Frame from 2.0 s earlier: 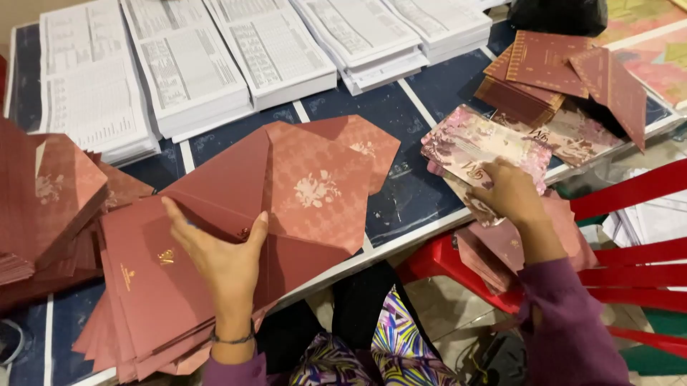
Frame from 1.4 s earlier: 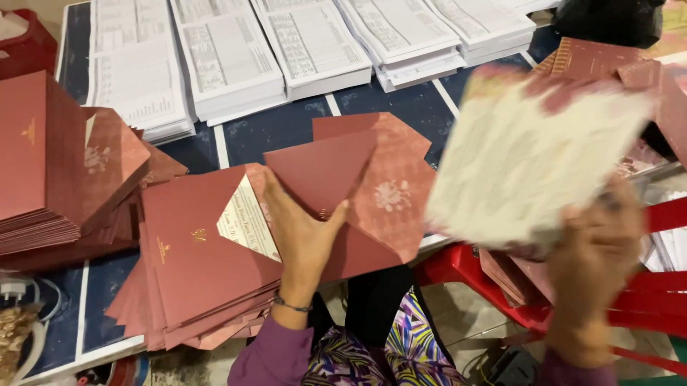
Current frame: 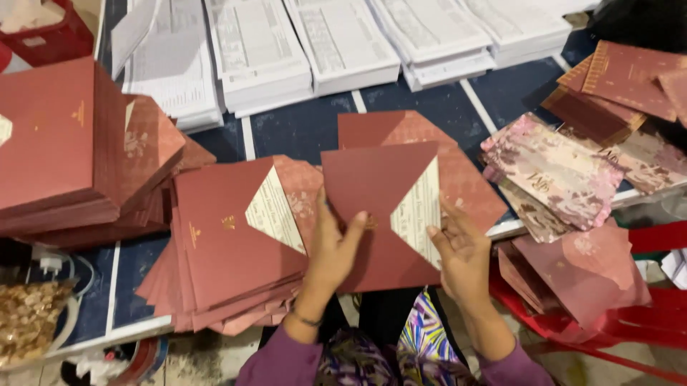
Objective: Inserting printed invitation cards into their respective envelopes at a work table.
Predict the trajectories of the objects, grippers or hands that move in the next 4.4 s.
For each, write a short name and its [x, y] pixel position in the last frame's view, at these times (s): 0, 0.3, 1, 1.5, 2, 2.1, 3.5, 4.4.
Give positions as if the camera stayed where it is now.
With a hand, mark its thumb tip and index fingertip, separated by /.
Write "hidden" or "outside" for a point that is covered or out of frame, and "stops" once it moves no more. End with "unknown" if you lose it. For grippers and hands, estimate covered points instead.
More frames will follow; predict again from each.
maroon envelope with floral flap: [392, 217] [278, 206] [260, 223] [245, 234] stops
floral invitation card: [419, 214] [315, 196] [284, 216] [278, 222] stops
maroon envelope with floral flap: [392, 131] [392, 131] [413, 140] [374, 196] [327, 194] [335, 195] [401, 210] [407, 235]
floral invitation card: [553, 169] [553, 169] [553, 169] [553, 169] [553, 164] [553, 164] [564, 191] [428, 238]
left hand: [370, 212]/[325, 177] [251, 207]/[199, 168] [281, 228]/[244, 198] [358, 196]/[274, 162] [313, 189]/[250, 172] [320, 191]/[256, 171] [406, 201]/[328, 164] [404, 236]/[327, 193]
right hand: [427, 226]/[443, 195] [430, 196]/[438, 174] [411, 174]/[429, 182] [417, 265]/[419, 244] [535, 199]/[562, 201] [540, 196]/[565, 193] [606, 232]/[641, 209] [439, 253]/[451, 224]

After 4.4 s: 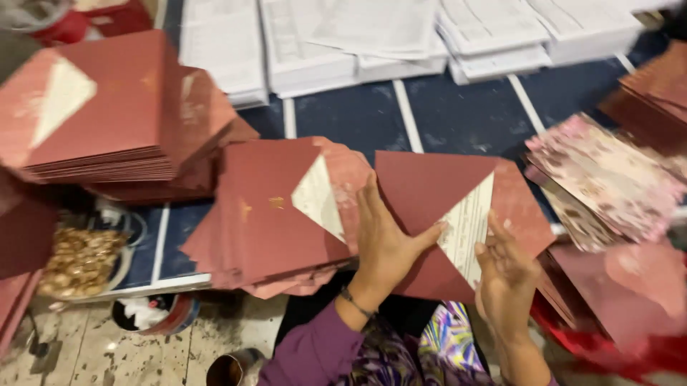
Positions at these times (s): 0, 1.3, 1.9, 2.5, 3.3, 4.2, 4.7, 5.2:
maroon envelope with floral flap: [445, 223] [299, 213] [299, 224] [329, 204] hidden hidden hidden hidden
floral invitation card: [468, 227] [303, 208] [306, 216] [340, 189] hidden hidden hidden hidden
thick stack of filled maroon envelopes: [281, 212] [291, 220] [295, 228] [323, 212] [482, 165] [491, 182] [456, 177] [415, 216]
left hand: [443, 224]/[369, 174] [304, 167]/[267, 161] [302, 177]/[278, 170] [307, 168]/[259, 164] [428, 183]/[413, 117] [421, 192]/[419, 148] [421, 198]/[422, 164] [399, 211]/[416, 203]
right hand: [476, 245]/[491, 218] [301, 298]/[287, 289] [285, 275]/[283, 267] [341, 260]/[341, 246] [499, 215]/[545, 187] [499, 226]/[497, 218] unknown

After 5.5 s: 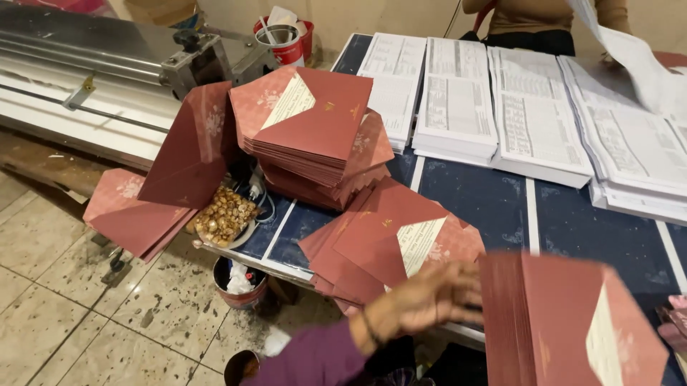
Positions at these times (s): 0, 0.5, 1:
thick stack of filled maroon envelopes: [564, 327] [496, 268] [422, 136]
left hand: [460, 274]/[490, 277] [424, 308]/[410, 268] [325, 203]/[326, 171]
right hand: [660, 323]/[667, 292] [512, 342]/[495, 344] [522, 317]/[520, 294]

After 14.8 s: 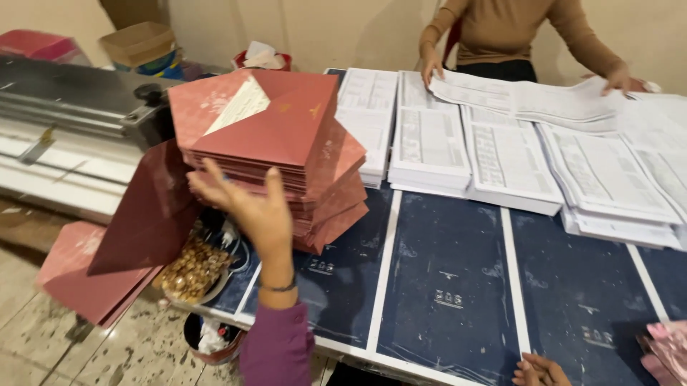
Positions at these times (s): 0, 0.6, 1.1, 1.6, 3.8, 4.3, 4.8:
thick stack of filled maroon envelopes: [263, 129] [293, 127] hidden hidden hidden hidden hidden
left hand: [271, 171]/[203, 159] [402, 292]/[409, 270] [409, 321]/[410, 291] [409, 319]/[407, 292] unknown
right hand: [524, 362]/[525, 357] [528, 367]/[524, 362] outside/[506, 373] outside outside outside outside

